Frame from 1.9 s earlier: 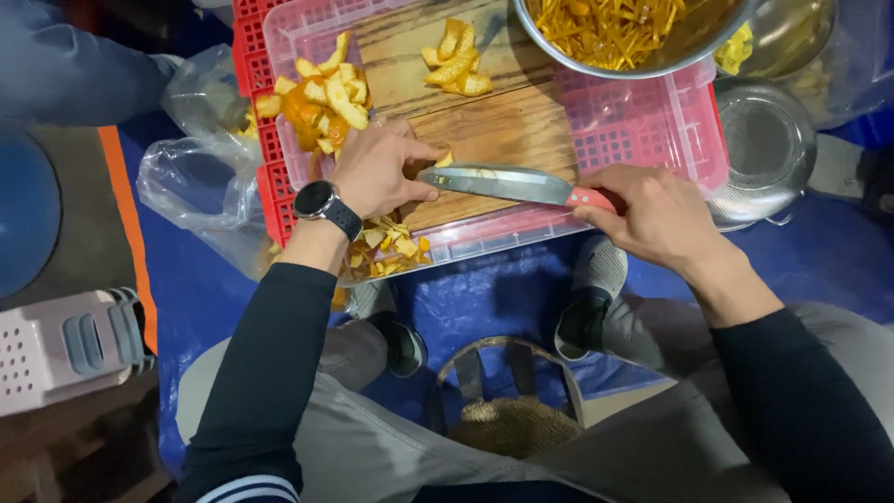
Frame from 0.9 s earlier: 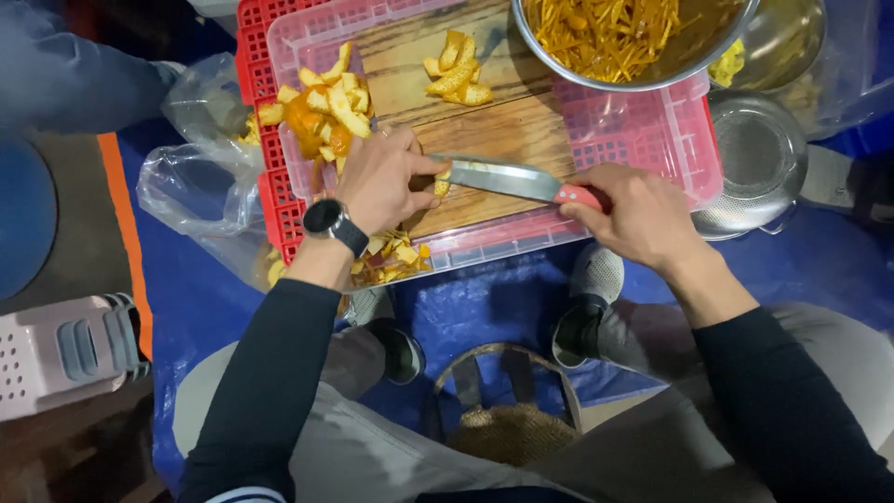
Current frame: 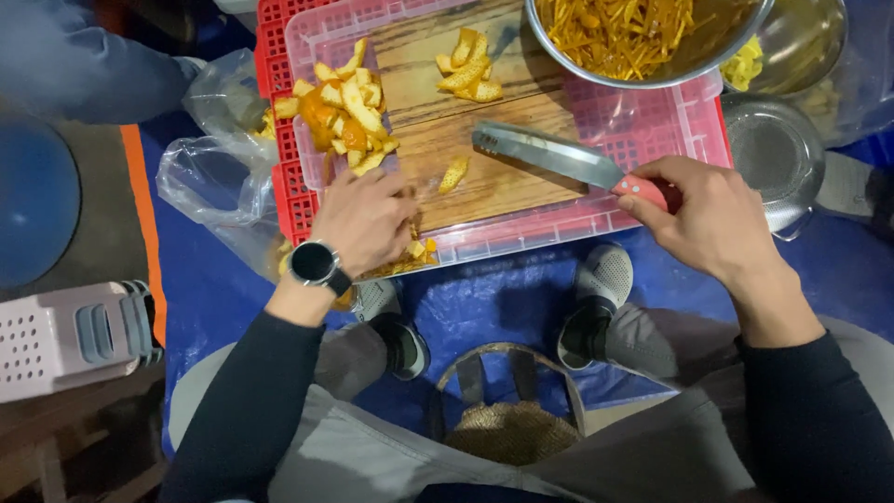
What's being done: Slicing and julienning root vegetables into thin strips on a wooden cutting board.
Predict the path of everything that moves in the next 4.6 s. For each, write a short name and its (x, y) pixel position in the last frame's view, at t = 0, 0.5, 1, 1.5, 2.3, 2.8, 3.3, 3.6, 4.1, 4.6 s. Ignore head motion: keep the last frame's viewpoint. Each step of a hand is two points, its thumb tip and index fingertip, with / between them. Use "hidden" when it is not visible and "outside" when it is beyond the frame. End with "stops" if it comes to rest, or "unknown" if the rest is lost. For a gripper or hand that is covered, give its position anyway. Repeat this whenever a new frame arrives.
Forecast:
red-handled knife: (568, 161) (552, 214) (601, 176) (608, 170) (579, 173) (529, 208) (527, 249) (512, 252) (505, 246) (487, 294)
short yellow peel strip: (454, 175) (454, 175) (462, 174) (460, 48) hidden hidden hidden hidden hidden hidden
pale yellow peel strip: (360, 108) (360, 108) (360, 108) (360, 108) (398, 127) (424, 141) (463, 168) (466, 166) (469, 168) (461, 163)
left hand: (409, 223)/(403, 223) (392, 201)/(376, 213) (455, 180)/(458, 181) (447, 61)/(466, 72) (357, 140)/(367, 111) (430, 161)/(429, 163) (464, 194)/(478, 174) (462, 192)/(479, 171) (460, 192)/(478, 171) (380, 132)/(386, 132)
right hand: (623, 200)/(640, 178) (608, 234)/(613, 227) (654, 213)/(664, 194) (664, 211)/(674, 192) (633, 209)/(642, 187) (560, 245)/(545, 254) (547, 272)/(534, 267) (522, 288)/(513, 286) (512, 268)/(497, 272) (498, 331)/(494, 329)

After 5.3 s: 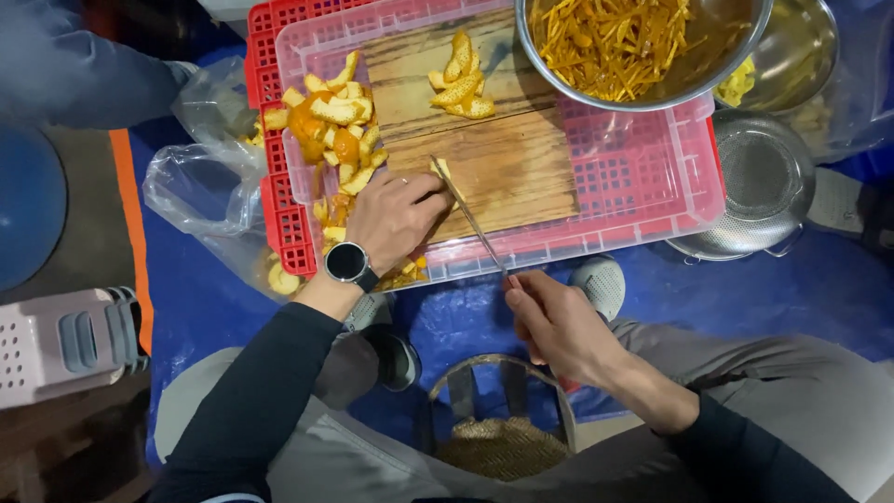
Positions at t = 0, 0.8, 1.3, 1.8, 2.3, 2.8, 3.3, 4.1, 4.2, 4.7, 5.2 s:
red-handled knife: (496, 263) (490, 253) (473, 310) (456, 319) (546, 242) (530, 226) (519, 215) (520, 201) (519, 202) (519, 208) (519, 192)
pale yellow peel strip: (443, 172) (451, 182) (433, 164) (412, 143) (438, 181) (437, 188) stops
left hand: (444, 201)/(441, 203) (458, 214)/(445, 202) (377, 145)/(378, 146) (408, 145)/(408, 150) (444, 210)/(443, 207) (445, 218)/(443, 169) (449, 220)/(434, 174) stops
right hand: (511, 294)/(504, 300) (496, 266)/(512, 303) (471, 343)/(477, 355) (476, 352)/(486, 374) (579, 273)/(596, 295) (582, 256)/(585, 254) (576, 245)/(569, 215) (570, 233)/(563, 204) (568, 233)/(561, 206) (569, 242)/(566, 215) (568, 227)/(562, 200)

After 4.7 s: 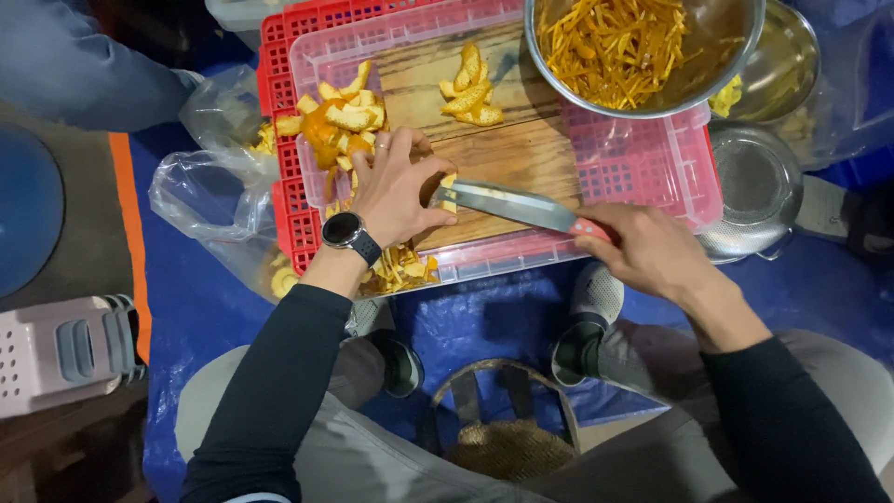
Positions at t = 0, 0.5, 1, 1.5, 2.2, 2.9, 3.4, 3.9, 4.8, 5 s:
red-handled knife: (528, 210) (527, 194) (555, 186) (555, 222) (533, 221) (530, 211) (525, 206) (522, 203) (574, 163) (595, 157)
pale yellow peel strip: (448, 194) (450, 194) (464, 195) (459, 205) (458, 204) (458, 203) (456, 203) (457, 198) (449, 183) (440, 153)
left hand: (455, 223)/(444, 177) (454, 222)/(448, 180) (393, 195)/(373, 206) (460, 217)/(455, 185) (455, 230)/(457, 193) (461, 228)/(455, 186) (463, 225)/(456, 185) (461, 222)/(457, 183) (467, 214)/(454, 182) (417, 172)/(422, 186)
right hand: (577, 241)/(572, 216) (575, 228)/(569, 202) (604, 226)/(611, 204) (608, 258)/(604, 238) (586, 251)/(581, 225) (581, 240)/(575, 215) (571, 233)/(567, 208) (559, 233)/(562, 207) (619, 211)/(630, 187) (640, 210)/(650, 190)

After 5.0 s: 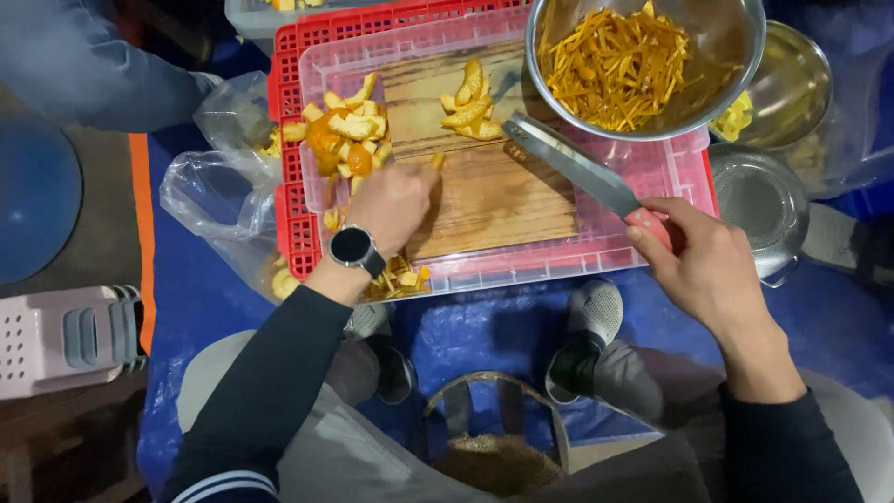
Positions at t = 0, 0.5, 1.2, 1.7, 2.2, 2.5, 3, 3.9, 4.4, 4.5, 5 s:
red-handled knife: (588, 176) (567, 179) (520, 238) (512, 266) (509, 270) (501, 261) (516, 279) (477, 290) (550, 282) (554, 268) (528, 250)
pale yellow peel strip: (437, 165) (458, 97) (452, 114) stops
curved yellow peel strip: (352, 127) (352, 127) (417, 175) (450, 198) (449, 188) (453, 197) (450, 194) (441, 196) (435, 198) (439, 200) (443, 201)
left hand: (414, 182)/(417, 196) (455, 135)/(466, 110) (406, 168)/(406, 160) (441, 206)/(442, 202) (450, 211)/(442, 207) (452, 210)/(443, 208) (452, 209)/(445, 201) (358, 171)/(366, 171) (434, 193)/(435, 176) (437, 200)/(445, 178) (438, 217)/(447, 183)
right hand: (630, 231)/(642, 212) (613, 228)/(619, 212) (552, 266)/(543, 260) (531, 288)/(523, 297) (524, 296)/(519, 301) (511, 277)/(514, 308) (533, 309)/(532, 330) (490, 315)/(488, 325) (582, 318)/(577, 335) (590, 307)/(586, 319) (576, 288)/(577, 272)

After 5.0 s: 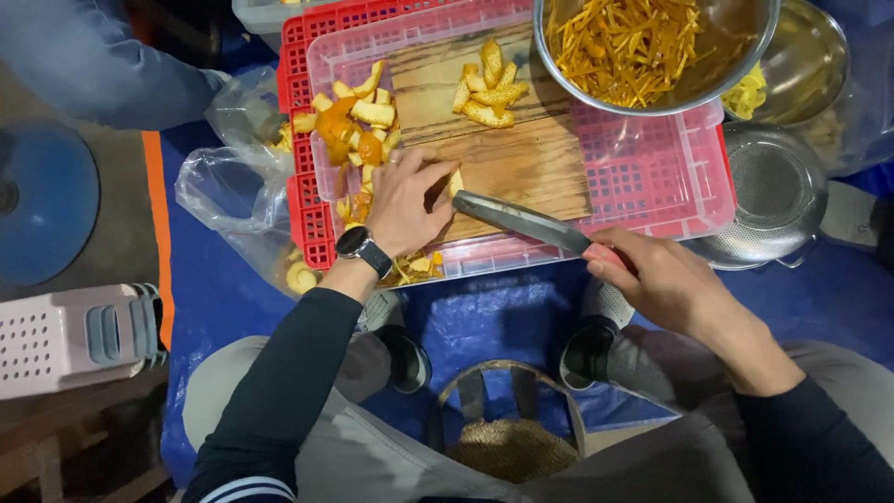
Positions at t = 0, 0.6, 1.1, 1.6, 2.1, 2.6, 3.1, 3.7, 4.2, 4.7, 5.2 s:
red-handled knife: (542, 229) (527, 208) (527, 204) (522, 196) (519, 185) (554, 176) (579, 218) (563, 223) (553, 218) (540, 214) (537, 206)
curved yellow peel strip: (455, 183) (455, 185) (455, 181) (457, 186) (456, 186) (453, 176) (480, 185) stops
left hand: (450, 199)/(458, 165) (455, 208)/(457, 168) (464, 208)/(457, 167) (465, 208)/(456, 167) (460, 204)/(452, 169) (461, 191)/(436, 176) (466, 187)/(484, 185) (475, 209)/(481, 172) (474, 211)/(478, 179) (474, 216)/(467, 179) (482, 209)/(469, 178)
right hand: (592, 264)/(592, 250) (580, 237)/(578, 216) (581, 230)/(581, 211) (567, 225)/(566, 204) (563, 221)/(567, 201) (598, 214)/(609, 190) (634, 251)/(633, 229) (616, 255)/(612, 229) (606, 250)/(609, 237) (597, 244)/(592, 221) (597, 235)/(592, 212)

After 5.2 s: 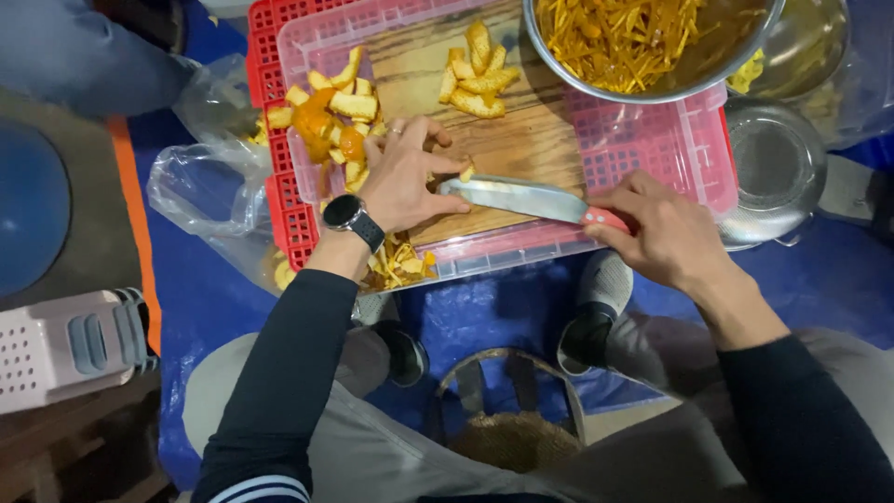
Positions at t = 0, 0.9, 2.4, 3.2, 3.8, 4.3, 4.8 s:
red-handled knife: (531, 201) (538, 191) (598, 169) (584, 176) (535, 205) (476, 250) (523, 260)
curved yellow peel strip: (465, 177) (465, 183) (480, 134) hidden hidden hidden hidden
wide rectangular yellow peel piece: (353, 105) (353, 105) (353, 105) (353, 105) (353, 105) (387, 121) (454, 181)
left hand: (474, 207)/(458, 173) (466, 207)/(458, 175) (456, 151)/(460, 144) (375, 126)/(355, 107) (380, 143)/(385, 146) (386, 141)/(392, 129) (462, 204)/(459, 195)
right hand: (594, 231)/(588, 205) (584, 220)/(579, 193) (656, 218)/(657, 205) (641, 224)/(639, 205) (579, 239)/(579, 240) (486, 270)/(490, 283) (542, 282)/(535, 296)

